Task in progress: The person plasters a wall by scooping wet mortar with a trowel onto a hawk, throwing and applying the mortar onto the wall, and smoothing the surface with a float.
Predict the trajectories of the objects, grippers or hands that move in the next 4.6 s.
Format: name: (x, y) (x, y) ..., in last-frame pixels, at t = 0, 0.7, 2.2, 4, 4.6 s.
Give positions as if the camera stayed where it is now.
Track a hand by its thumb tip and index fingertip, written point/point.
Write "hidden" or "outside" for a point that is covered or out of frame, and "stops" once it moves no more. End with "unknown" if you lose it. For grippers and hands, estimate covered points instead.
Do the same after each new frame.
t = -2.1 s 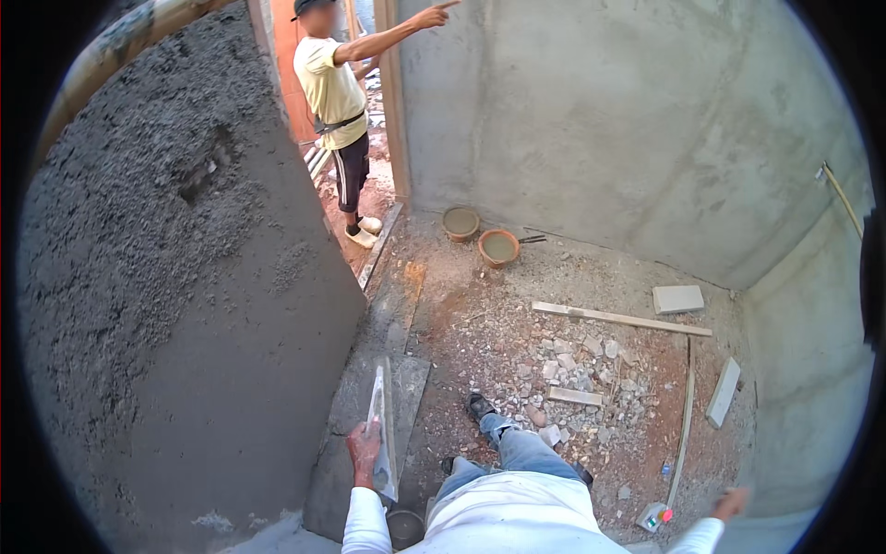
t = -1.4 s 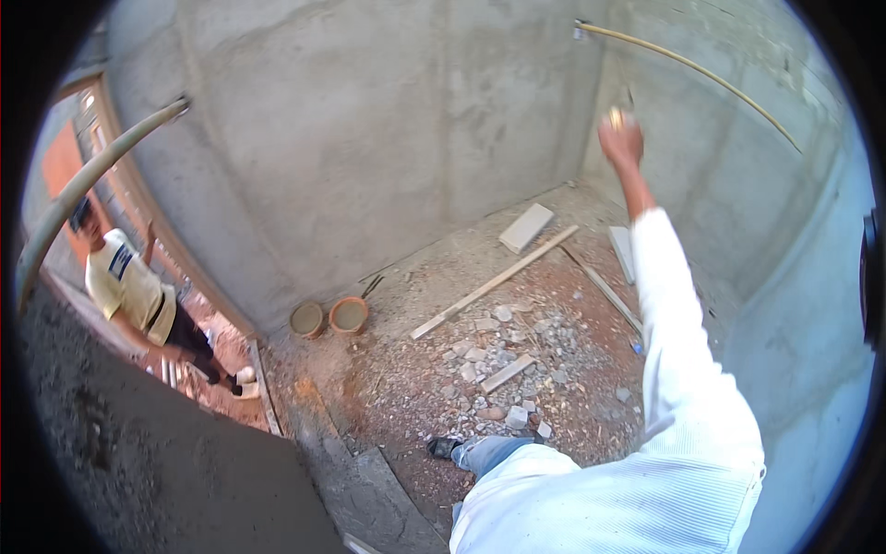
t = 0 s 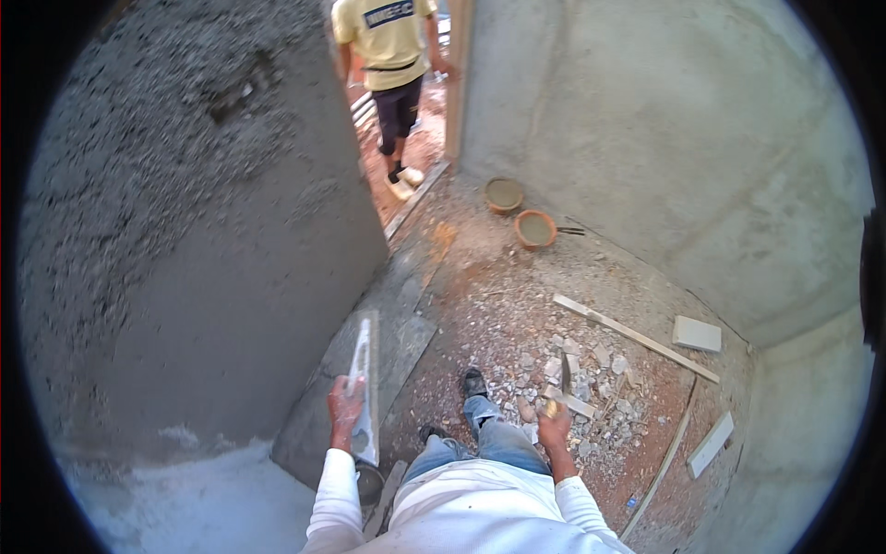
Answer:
long rectangular plastering float: (365, 388) (334, 493) (370, 415) (333, 386) (321, 395)
pointed trowel with wooden handle: (562, 388) (440, 323) (378, 342) (375, 332) (375, 388)
left hand: (363, 380)/(353, 386) (317, 498)/(328, 499) (362, 426)/(364, 412) (336, 399)/(343, 380) (315, 411)/(318, 385)
right hand: (543, 408)/(553, 400) (450, 340)/(453, 336) (384, 347)/(391, 349) (391, 334)/(388, 330) (388, 405)/(390, 405)

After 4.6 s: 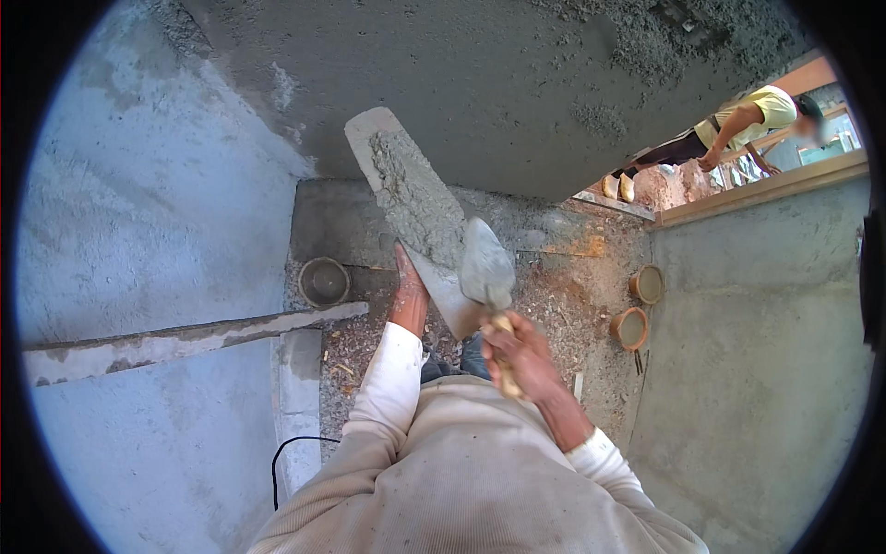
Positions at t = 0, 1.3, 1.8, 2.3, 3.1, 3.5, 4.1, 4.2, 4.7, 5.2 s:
long rectangular plastering float: (419, 222) (329, 238) (359, 241) (396, 152) (290, 243) (275, 270) (369, 129) (403, 177) (335, 183) (269, 216)
pointed trowel with wooden handle: (491, 298) (848, 228) (476, 106) (417, 202) (861, 248) outside (373, 177) (385, 134) (640, 60) (805, 188)
left hand: (399, 225)/(427, 212) (330, 228)/(352, 217) (338, 235)/(362, 218) (386, 189)/(412, 176) (279, 232)/(304, 214) (272, 239)/(296, 222) (373, 169)/(390, 160) (390, 181)/(405, 176) (308, 166)/(330, 158) (249, 192)/(264, 183)
right hand: (482, 322)/(479, 322) (834, 177)/(843, 196) (496, 165)/(491, 125) (443, 216)/(405, 209) (845, 167)/(854, 197) (488, 5)/outside (409, 183)/(368, 180) (418, 150)/(373, 144) (641, 73)/(626, 44) (762, 82)/(783, 119)

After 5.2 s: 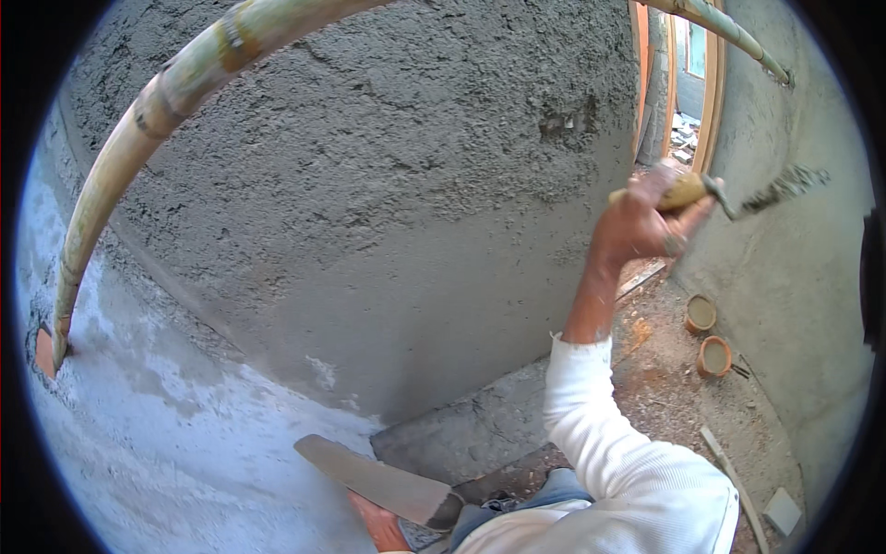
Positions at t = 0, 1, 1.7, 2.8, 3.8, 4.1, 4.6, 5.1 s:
long rectangular plastering float: (379, 483) (381, 407) (355, 143) (411, 217) (463, 159) (417, 64) (432, 154) (512, 175)
pointed trowel with wooden handle: (723, 194) (673, 466) (704, 370) (702, 291) (683, 249) (700, 257) (702, 251) (702, 234)
left hand: (351, 470)/(360, 460) (368, 405)/(367, 412) (366, 135)/(340, 161) (414, 200)/(401, 221) (470, 157)/(451, 170) (428, 20)/(392, 35) (442, 142)/(422, 159) (525, 184)/(511, 198)
right hand: (651, 161)/(679, 165) (651, 477)/(656, 475) (698, 387)/(700, 379) (698, 312)/(699, 309) (677, 263)/(679, 263) (690, 266)/(690, 265) (696, 262)/(697, 263) (700, 243)/(701, 245)

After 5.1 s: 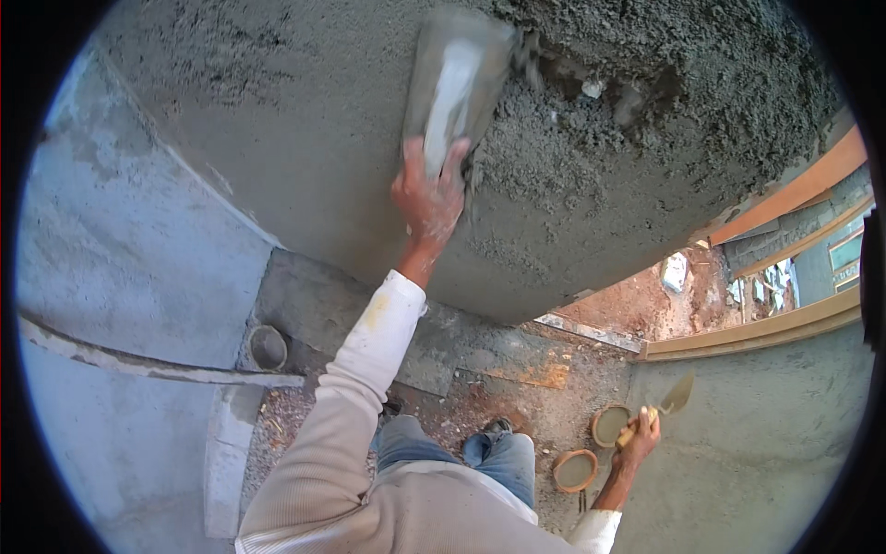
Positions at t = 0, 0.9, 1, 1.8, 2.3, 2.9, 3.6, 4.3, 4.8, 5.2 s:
long rectangular plastering float: (448, 111) (457, 154) (487, 164) (517, 204) (524, 259) (534, 291) (535, 223) outside outside hidden
pointed trowel with wooden handle: (662, 409) hidden hidden (708, 195) (735, 187) (733, 199) (712, 212) (718, 203) (745, 157) (733, 145)
left hand: (454, 135)/(422, 142) (464, 143)/(447, 160) (503, 157)/(477, 170) (508, 175)/(501, 184) (514, 248)/(517, 249) (514, 289)/(524, 287) (534, 216)/(515, 218) outside outside unknown
right hand: (648, 413)/(646, 415) (748, 179)/(742, 172) (749, 178)/(742, 171) (721, 163)/(709, 154) (739, 159)/(725, 151) (720, 175)/(724, 160) (729, 171)/(718, 162) (725, 166)/(717, 151) (732, 163)/(719, 152) (724, 156)/(702, 143)

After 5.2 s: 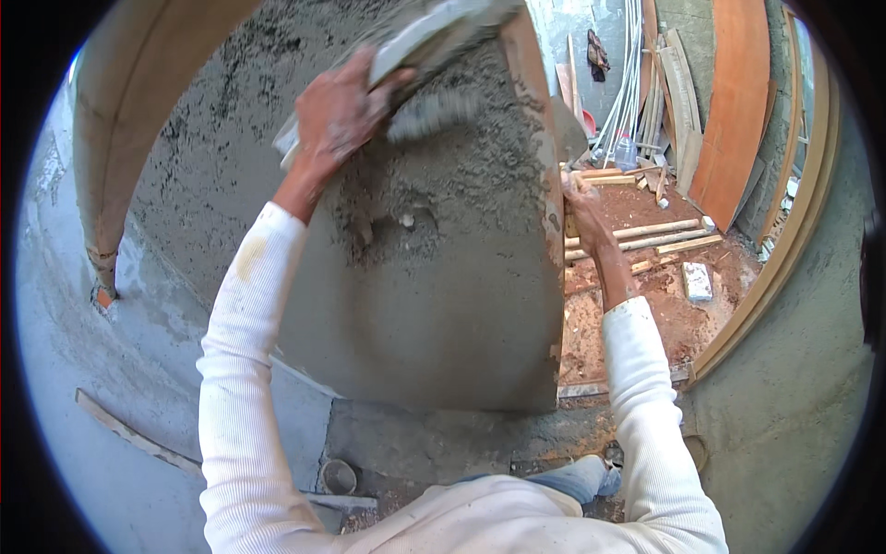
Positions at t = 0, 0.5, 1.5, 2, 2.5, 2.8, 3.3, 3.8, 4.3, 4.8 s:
long rectangular plastering float: (393, 69) (327, 98) (347, 91) (398, 32) (481, 114) (461, 113) (544, 187) (520, 189) (476, 167) (443, 187)
pointed trowel with wooden handle: (568, 155) (549, 157) (541, 158) (546, 158) (599, 234) (617, 281) (692, 346) (708, 317) (720, 291) (714, 310)
left hand: (401, 63)/(365, 48) (346, 106)/(328, 87) (366, 94)/(343, 74) (403, 35)/(379, 40) (496, 122)/(458, 129) (480, 5)/(438, 22) (571, 195)/(548, 211) (529, 193)/(515, 218) (495, 169)/(483, 195) (465, 188)/(447, 211)
right hand: (559, 173)/(549, 175) (546, 171)/(533, 176) (539, 171)/(531, 176) (541, 170)/(532, 178) (569, 253)/(573, 247) (594, 297)/(595, 296) (680, 358)/(681, 360) (701, 330)/(699, 334) (714, 303)/(712, 308) (708, 319)/(707, 327)

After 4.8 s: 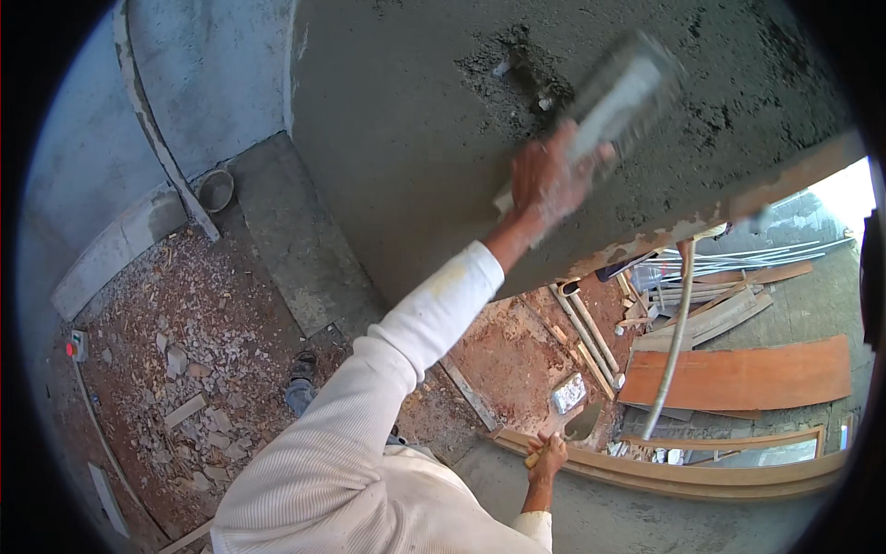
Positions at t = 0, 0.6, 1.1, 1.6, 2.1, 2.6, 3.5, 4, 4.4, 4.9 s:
long rectangular plastering float: (592, 132) (441, 127) (475, 145) (490, 122) (605, 151) (675, 196) (441, 163) (328, 269) (270, 309) (236, 275)
pointed trowel with wooden handle: (568, 435) (518, 503) (533, 467) (486, 470) (498, 444) (496, 459) (486, 484) (432, 403) (327, 328) (312, 267)
left hand: (604, 156)/(568, 143) (439, 94)/(431, 108) (472, 106)/(460, 122) (482, 74)/(474, 98) (622, 166)/(594, 153) (722, 188)/(697, 177) (437, 129)/(433, 143) (329, 247)/(328, 254) (261, 273)/(267, 281) (234, 254)/(235, 263)
right hand: (558, 434)/(550, 436) (514, 495)/(506, 497) (527, 465)/(519, 465) (475, 467)/(467, 468) (482, 442)/(475, 446) (481, 457)/(474, 461) (469, 481)/(465, 487) (412, 427)/(423, 425) (338, 351)/(341, 343) (305, 277)/(315, 277)

